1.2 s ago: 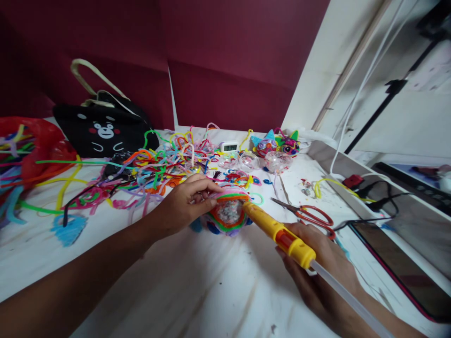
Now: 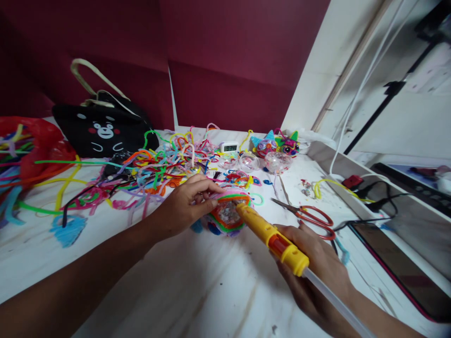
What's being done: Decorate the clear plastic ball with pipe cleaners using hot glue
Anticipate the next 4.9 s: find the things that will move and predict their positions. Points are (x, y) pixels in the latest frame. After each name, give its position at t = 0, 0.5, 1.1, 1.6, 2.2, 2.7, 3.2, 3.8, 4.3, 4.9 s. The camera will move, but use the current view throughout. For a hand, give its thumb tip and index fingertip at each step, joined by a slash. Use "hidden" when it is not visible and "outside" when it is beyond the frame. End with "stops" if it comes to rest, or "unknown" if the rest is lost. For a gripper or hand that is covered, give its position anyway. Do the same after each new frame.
yellow hot glue gun: (277, 242) (277, 242) (286, 238) (289, 236) (305, 233) (278, 260) stops
left hand: (219, 200)/(223, 195) (220, 200)/(223, 195) (218, 200)/(222, 196) (217, 201)/(222, 195) (218, 201)/(222, 195) (218, 202)/(222, 196) (218, 203)/(223, 196) (219, 204)/(223, 197) (221, 202)/(223, 197) (220, 202)/(236, 199)
right hand: (284, 258)/(277, 236) (285, 258)/(277, 235) (290, 254)/(285, 232) (294, 251)/(289, 230) (303, 258)/(296, 246) (284, 263)/(283, 255) (241, 199)/(253, 199) (236, 207)/(252, 201) (236, 207)/(251, 201) (234, 203)/(251, 200)

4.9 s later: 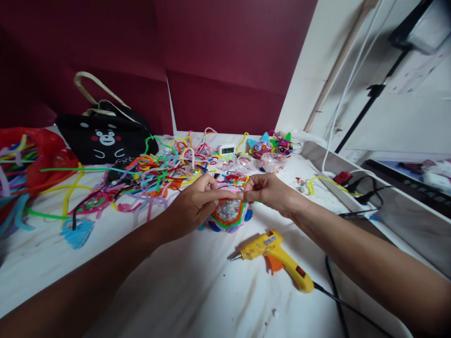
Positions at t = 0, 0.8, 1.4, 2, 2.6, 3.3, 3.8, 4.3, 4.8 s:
yellow hot glue gun: (277, 253) (277, 253) (277, 253) (277, 253) (277, 251) (295, 233) (298, 208) (286, 206) (283, 207)
left hand: (220, 199)/(235, 197) (218, 200)/(235, 200) (219, 201)/(236, 200) (224, 206)/(234, 197) (237, 218)/(235, 196) (227, 214)/(235, 191) stops
right hand: (233, 200)/(249, 197) (239, 199)/(249, 196) (255, 208)/(241, 202) (277, 215)/(264, 211) (284, 265)/(288, 264) (298, 252)/(295, 247) (292, 220)/(290, 214) (279, 218)/(275, 216) (278, 220)/(274, 218)

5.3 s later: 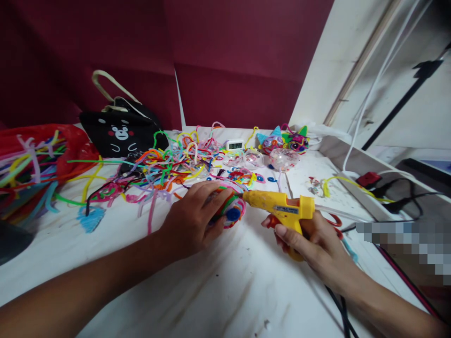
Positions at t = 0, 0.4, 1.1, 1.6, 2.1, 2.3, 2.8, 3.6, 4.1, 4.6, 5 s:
yellow hot glue gun: (285, 211) (283, 211) (282, 210) (282, 209) (283, 210) (283, 211) (282, 213) (293, 230) (280, 245) (277, 249) (277, 249)
right hand: (276, 224)/(275, 222) (274, 225)/(274, 224) (272, 222)/(271, 222) (272, 221)/(276, 223) (275, 223)/(277, 225) (276, 225)/(277, 225) (276, 233)/(269, 220) (285, 241)/(288, 242) (276, 228)/(268, 219) (248, 217)/(229, 203) (247, 219)/(230, 199)

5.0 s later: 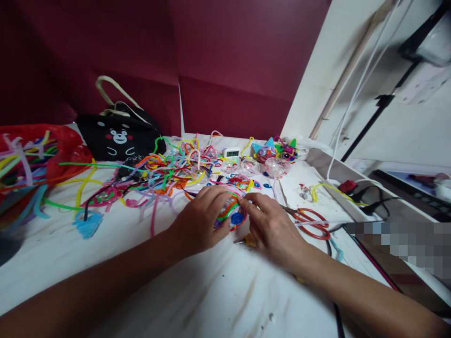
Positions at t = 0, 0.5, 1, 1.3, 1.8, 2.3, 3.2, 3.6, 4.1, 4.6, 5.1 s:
left hand: (227, 216)/(236, 199) (229, 215)/(236, 199) (228, 212)/(234, 192) (229, 212)/(233, 186) (212, 191)/(218, 172) (214, 189)/(216, 177) (220, 196)/(227, 189) (219, 196)/(232, 193) (222, 200)/(235, 197) (224, 202)/(237, 197) (220, 199)/(232, 194)
right hand: (252, 220)/(235, 202) (250, 220)/(238, 204) (245, 216)/(236, 197) (234, 224)/(236, 194) (237, 218)/(239, 192) (240, 218)/(240, 194) (248, 219)/(245, 193) (248, 219)/(244, 192) (251, 219)/(248, 192) (244, 232)/(240, 195) (245, 230)/(241, 194)

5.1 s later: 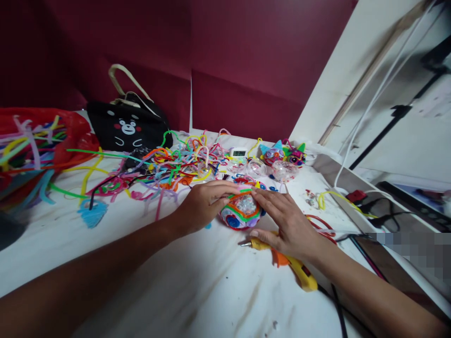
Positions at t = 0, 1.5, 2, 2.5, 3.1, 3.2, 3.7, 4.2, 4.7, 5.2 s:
yellow hot glue gun: (283, 255) (283, 247) (293, 241) (303, 214) (287, 218) (288, 219) (279, 222) (285, 220) (279, 223) (275, 226)
right hand: (252, 233)/(250, 195) (288, 261)/(290, 258) (308, 260)/(300, 243) (294, 230)/(303, 217) (284, 235)/(293, 222) (284, 235)/(292, 222) (279, 235)/(283, 221) (283, 233)/(287, 219) (281, 237)/(282, 222) (278, 238)/(279, 222)

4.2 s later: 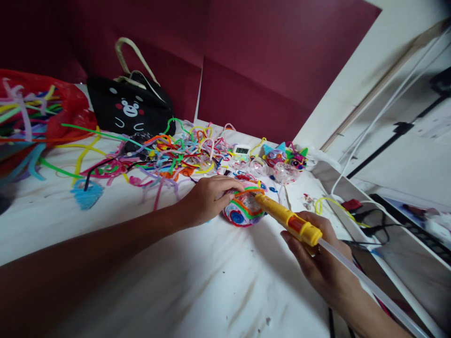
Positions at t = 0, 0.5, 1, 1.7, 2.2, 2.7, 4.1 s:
yellow hot glue gun: (292, 221) (286, 223) (281, 226) (276, 226) stops
left hand: (231, 193)/(245, 192) (229, 195)/(243, 191) (228, 199)/(243, 193) (225, 200)/(240, 192) (225, 201)/(237, 195) (227, 200)/(237, 196) (228, 200)/(238, 199)
right hand: (286, 234)/(291, 220) (283, 237)/(286, 222) (280, 238)/(283, 222) (278, 239)/(278, 224) stops

